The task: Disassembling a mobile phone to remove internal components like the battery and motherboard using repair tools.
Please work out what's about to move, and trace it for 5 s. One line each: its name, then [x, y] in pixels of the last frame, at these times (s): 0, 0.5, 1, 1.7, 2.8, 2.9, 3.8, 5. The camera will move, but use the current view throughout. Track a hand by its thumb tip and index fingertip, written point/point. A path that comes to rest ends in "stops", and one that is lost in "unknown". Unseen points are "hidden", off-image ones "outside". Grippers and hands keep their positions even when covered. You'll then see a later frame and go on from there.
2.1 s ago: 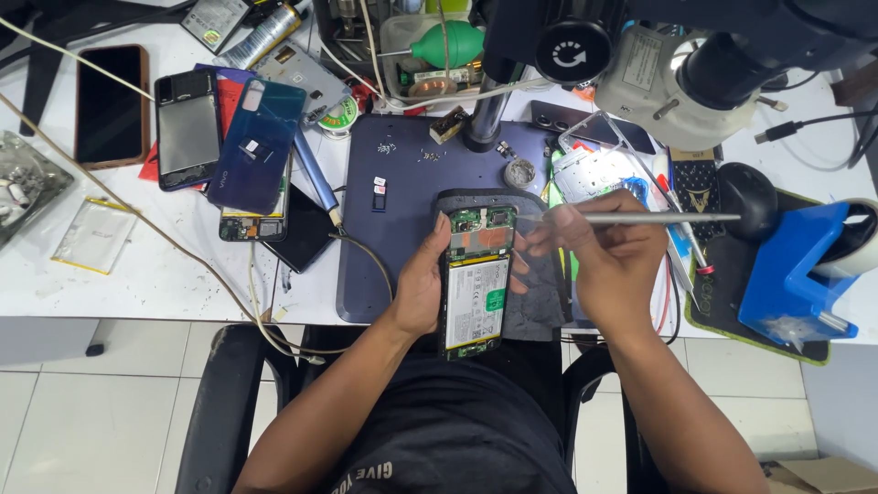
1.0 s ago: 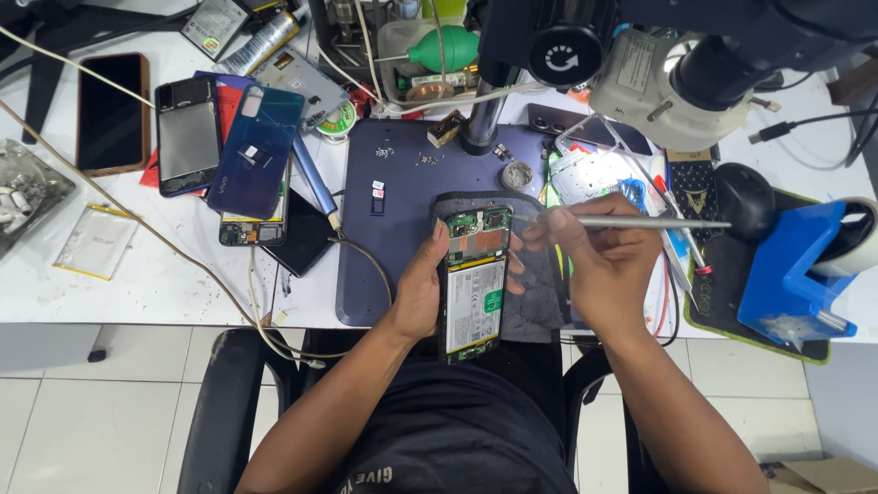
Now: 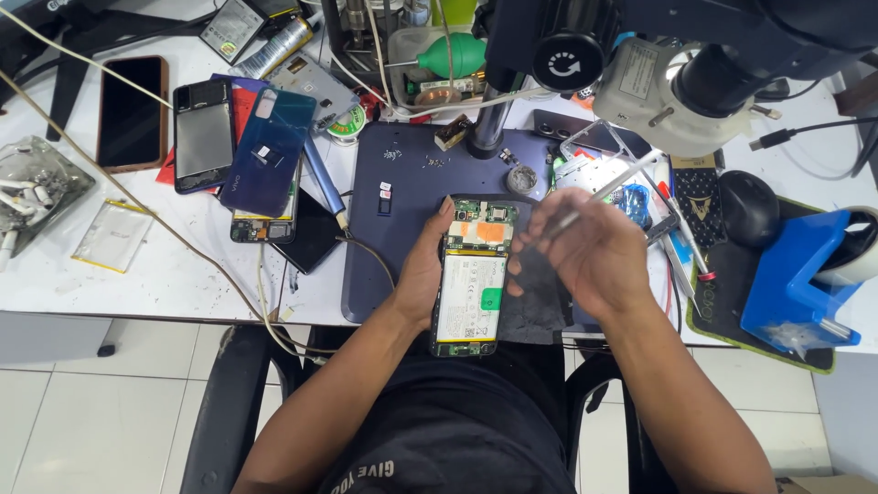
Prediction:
opened phone with battery: [473, 280] [471, 279] [452, 266] [464, 272] [460, 273] [455, 274] [462, 279] [490, 273]
green motherboard with copper shield: [480, 225] [495, 214] [500, 205] [507, 218] [546, 209] [545, 214] [525, 240] [525, 240]
slim silver pry tool: [604, 191] [596, 191] [605, 193] [589, 216] [607, 177] [579, 175] [621, 215] [574, 310]
left hand: [456, 196]/[516, 233] [472, 196]/[517, 226] [539, 194]/[520, 192] [491, 184]/[515, 210] [453, 183]/[513, 230] [439, 185]/[504, 227] [411, 208]/[490, 198] [472, 234]/[478, 208]
right hand: [571, 197]/[544, 203] [531, 224]/[524, 206] [529, 226]/[533, 202] [522, 224]/[536, 216] [578, 200]/[571, 188] [561, 208]/[557, 199] [590, 224]/[559, 229] [517, 258]/[523, 247]

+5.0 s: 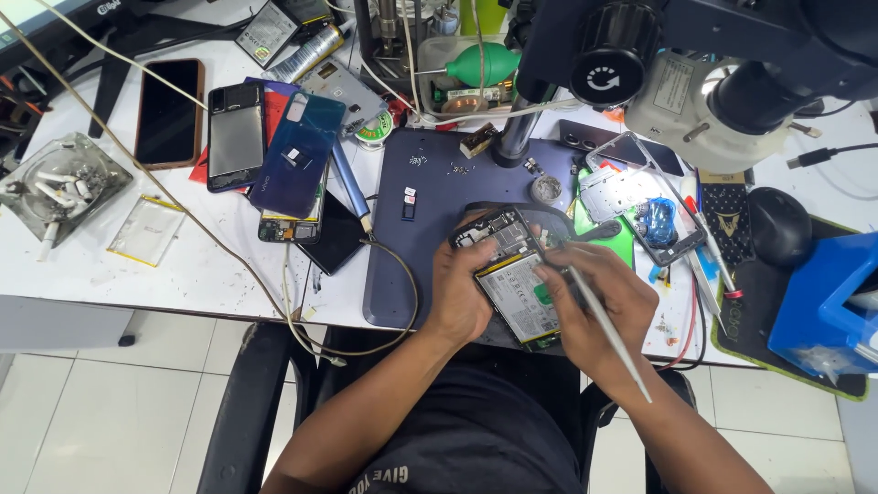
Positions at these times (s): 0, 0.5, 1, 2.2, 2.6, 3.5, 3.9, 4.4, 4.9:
slim silver pry tool: [601, 320] [596, 322] [573, 338] [549, 342] [552, 344] [564, 353] [680, 312] [631, 241] [618, 246]
left hand: [497, 240]/[504, 215] [517, 236]/[502, 223] [523, 238]/[519, 231] [529, 243]/[524, 234] [526, 243]/[523, 235] [521, 245]/[506, 234] [522, 242]/[503, 233] [514, 230]/[497, 217] [503, 238]/[486, 222]
right hand: [544, 266]/[551, 255] [541, 270]/[542, 261] [533, 283]/[533, 271] [521, 274]/[522, 265] [524, 274]/[524, 265] [526, 273]/[528, 273] [602, 302]/[609, 309] [639, 266]/[651, 249] [721, 294]/[730, 303]

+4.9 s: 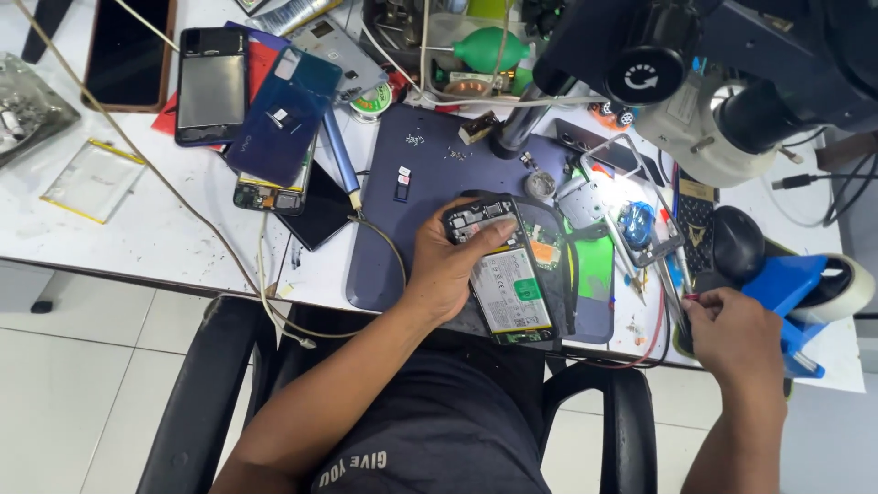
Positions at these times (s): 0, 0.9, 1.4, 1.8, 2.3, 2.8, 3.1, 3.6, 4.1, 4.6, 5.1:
opened phone with battery: [501, 270] [505, 274] [512, 283] [510, 287] [507, 287] [507, 289] [506, 290] [508, 290] [513, 281] [511, 281] [504, 301]
long steel tweezers: [672, 295] [734, 331] hidden hidden hidden hidden hidden hidden hidden hidden hidden
left hand: [508, 228]/[491, 210] [512, 231]/[499, 216] [523, 246]/[509, 224] [522, 251]/[508, 227] [520, 251]/[505, 225] [516, 252]/[501, 227] [518, 255]/[505, 228] [516, 254]/[505, 229] [524, 245]/[510, 220] [522, 244]/[508, 220] [511, 256]/[510, 238]
right hand: [690, 300]/[694, 310] [712, 382]/[715, 389] [604, 229]/[605, 231] [598, 223]/[595, 225] [609, 222]/[607, 224] [601, 224]/[602, 219] [600, 231]/[603, 227] [604, 229]/[608, 224] [582, 228]/[582, 225] [592, 231]/[603, 228] [597, 256]/[605, 245]

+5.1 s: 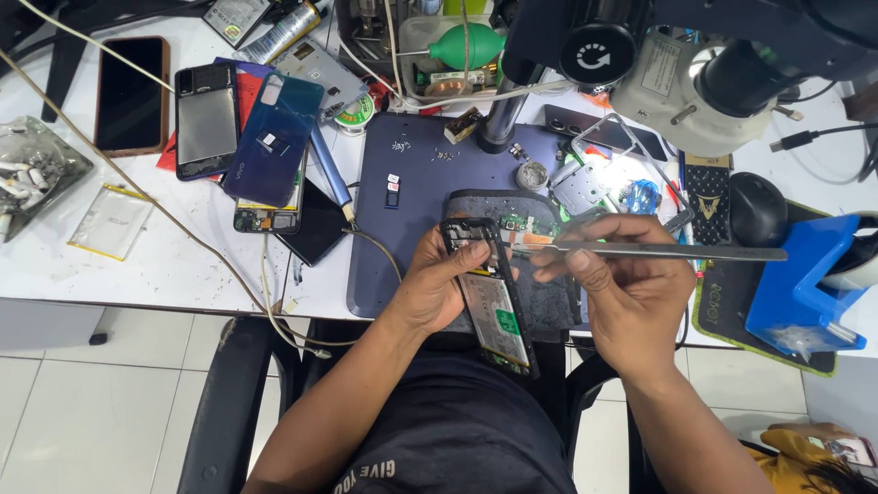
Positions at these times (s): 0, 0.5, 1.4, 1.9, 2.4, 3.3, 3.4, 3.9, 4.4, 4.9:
opened phone with battery: [490, 299] [490, 304] [497, 278] [499, 280] [501, 281] [491, 289] [492, 291] [486, 296] stops
long steel tweezers: [649, 250] [650, 257] [637, 218] [622, 204] [625, 205] [646, 216] [649, 219] [645, 219] [635, 219] [633, 222]
left hand: [491, 254]/[490, 236] [496, 261]/[487, 236] [504, 236]/[489, 221] [511, 240]/[492, 222] [510, 241]/[491, 224] [502, 235]/[486, 216] [503, 237]/[490, 219] [509, 236]/[500, 220] [498, 229]/[491, 217] [506, 232]/[498, 228]
right hand: [570, 246]/[580, 234] [565, 249]/[570, 244] [570, 210]/[579, 209] [565, 203]/[568, 202] [577, 198]/[566, 198] [559, 226]/[562, 220] [562, 230]/[568, 221] [561, 228]/[566, 219] [559, 223]/[562, 220] [554, 228]/[557, 225]

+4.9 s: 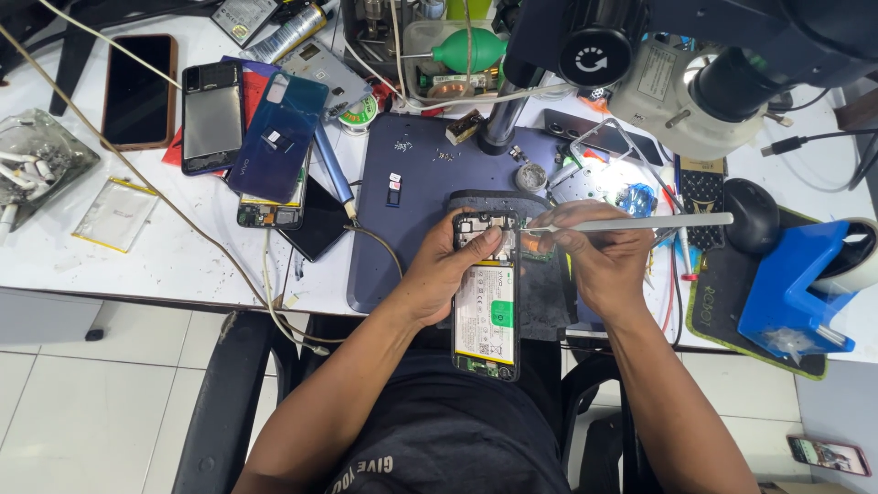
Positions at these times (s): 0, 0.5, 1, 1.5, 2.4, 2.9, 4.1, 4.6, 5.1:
opened phone with battery: [484, 295] [490, 271] [488, 270] [489, 272] [490, 271] [484, 241] [479, 245] [497, 255] [491, 304]
long steel tweezers: [631, 224] [667, 239] [545, 307] [541, 303] [552, 296] [645, 273] [551, 225] [600, 257] [650, 242]
left hand: [507, 232]/[499, 228] [480, 219]/[470, 210] [476, 216]/[470, 193] [476, 223]/[474, 200] [475, 216]/[471, 193] [488, 176]/[489, 163] [509, 237]/[471, 149] [533, 245]/[494, 188] [538, 308]/[525, 250]
right hand: [554, 229]/[557, 226] [586, 219]/[592, 211] [513, 252]/[501, 248] [510, 244]/[499, 243] [516, 249]/[507, 244] [573, 236]/[561, 226] [538, 275]/[558, 265] [578, 281]/[585, 273] [576, 282]/[583, 258]

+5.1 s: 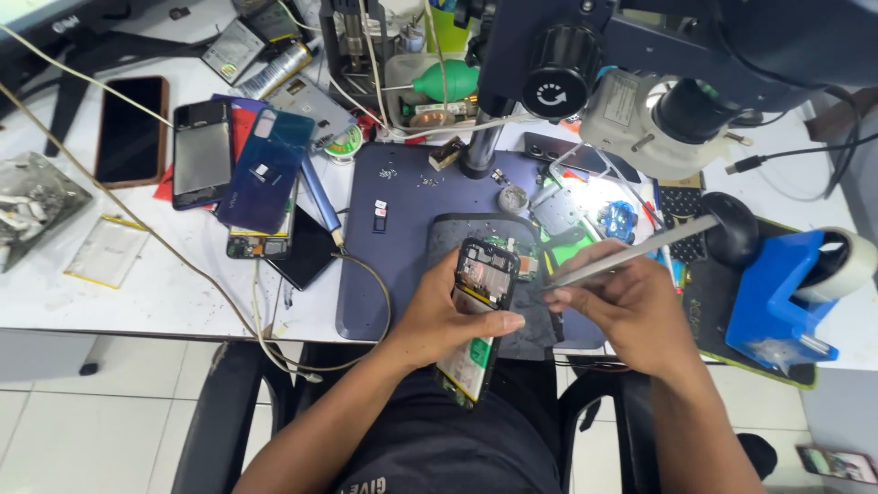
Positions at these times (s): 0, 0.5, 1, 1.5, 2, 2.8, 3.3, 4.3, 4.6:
long steel tweezers: [630, 254] [747, 294] [823, 323] [685, 277] [641, 292] [629, 314] [630, 316] [627, 263] [692, 252]
left hand: [521, 324]/[508, 266] [504, 303]/[494, 260] [495, 292]/[489, 257] [498, 287]/[489, 259] [502, 291]/[487, 264] [500, 302]/[485, 270] [504, 301]/[488, 270] [514, 288]/[489, 259] [493, 290]/[481, 253]
right hand: [560, 295]/[566, 272] [666, 269]/[710, 270] [713, 265]/[751, 247] [589, 270]/[602, 254] [559, 282]/[559, 279] [557, 288]/[540, 285] [547, 285]/[535, 284] [568, 261]/[561, 254] [607, 266]/[601, 259]

